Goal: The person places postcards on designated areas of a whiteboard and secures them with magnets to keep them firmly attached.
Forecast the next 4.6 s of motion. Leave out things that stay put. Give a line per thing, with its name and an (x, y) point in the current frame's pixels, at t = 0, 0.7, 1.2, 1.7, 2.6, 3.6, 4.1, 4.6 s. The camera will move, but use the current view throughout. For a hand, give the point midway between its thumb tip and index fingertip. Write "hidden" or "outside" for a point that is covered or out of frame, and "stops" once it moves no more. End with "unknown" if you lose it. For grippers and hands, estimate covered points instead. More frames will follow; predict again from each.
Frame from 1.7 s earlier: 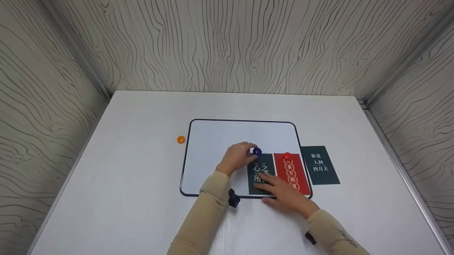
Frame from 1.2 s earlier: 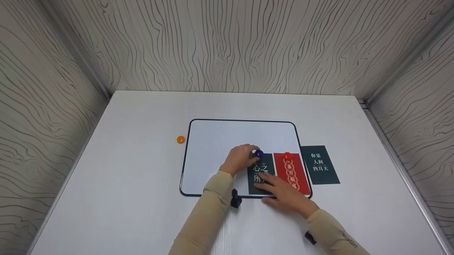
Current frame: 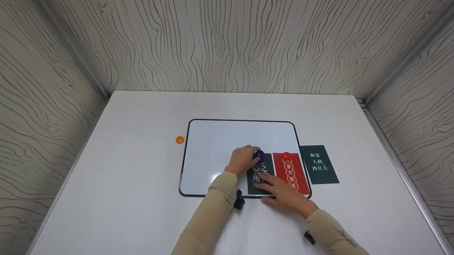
left hand: (265, 159) (264, 158) (264, 157) (263, 157) (259, 160) (249, 164) (242, 167) (230, 174)
right hand: (262, 199) (263, 199) (262, 199) (262, 199) (263, 198) (265, 195) (266, 193) (268, 190)

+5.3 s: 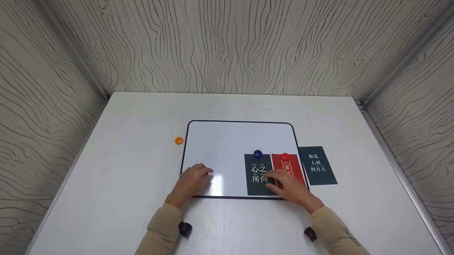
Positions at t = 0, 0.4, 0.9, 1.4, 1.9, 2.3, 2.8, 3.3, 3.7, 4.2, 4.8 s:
left hand: (217, 180) (210, 181) (201, 185) (199, 191) stops
right hand: (270, 188) (273, 186) (280, 182) (289, 178) (298, 175) (304, 173) (312, 170) (319, 169) (324, 168) (331, 170) (336, 173)

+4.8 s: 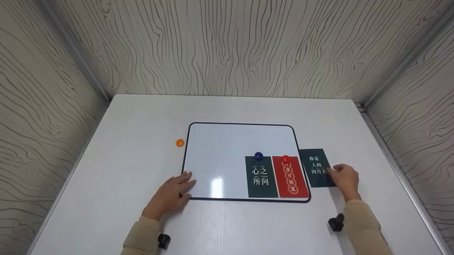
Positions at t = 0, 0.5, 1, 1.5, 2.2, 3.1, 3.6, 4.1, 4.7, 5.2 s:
dark green postcard with three lines of text: (319, 167) (319, 167) (318, 167) (319, 168) (318, 165) (320, 163) (318, 161) (312, 160) (304, 160) (300, 160)
right hand: (337, 175) (335, 178) (332, 180) (331, 180) (337, 176) (341, 174) (339, 173) (333, 172) (322, 172) (317, 173)

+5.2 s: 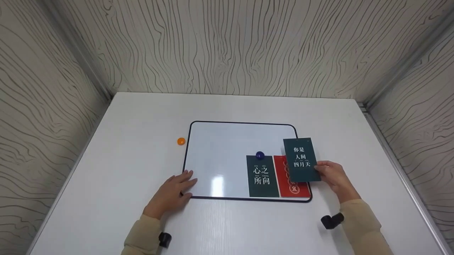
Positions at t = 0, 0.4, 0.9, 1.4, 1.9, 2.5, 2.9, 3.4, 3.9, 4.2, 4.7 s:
dark green postcard with three lines of text: (302, 159) (295, 161) (289, 163) (284, 163) (280, 163) (275, 164) (272, 164) (266, 165) (263, 165) (260, 165) (256, 166)
right hand: (318, 173) (312, 173) (307, 174) (302, 175) (298, 175) (293, 174) (290, 175) (285, 175) (282, 176) (279, 176) (274, 177)

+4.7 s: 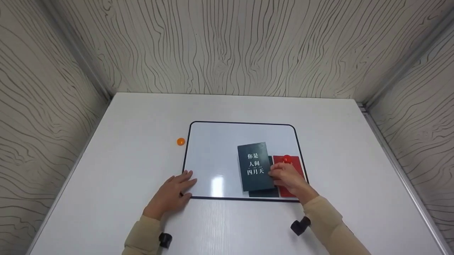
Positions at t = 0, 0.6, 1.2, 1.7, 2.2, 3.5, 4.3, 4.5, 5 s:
dark green postcard with three lines of text: (255, 166) (250, 168) (247, 169) (241, 170) (237, 169) (230, 171) stops
right hand: (274, 177) (269, 179) (266, 179) (260, 181) (255, 180) (248, 184) (245, 186) stops

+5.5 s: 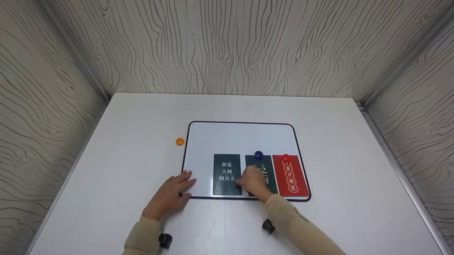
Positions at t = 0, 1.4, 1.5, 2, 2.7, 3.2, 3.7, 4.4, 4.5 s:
left hand: (199, 192) (198, 192) (198, 192) (199, 192) (200, 184) (199, 178) (193, 170) (188, 161) (187, 160)
right hand: (244, 186) (237, 190) (235, 191) (231, 195) stops

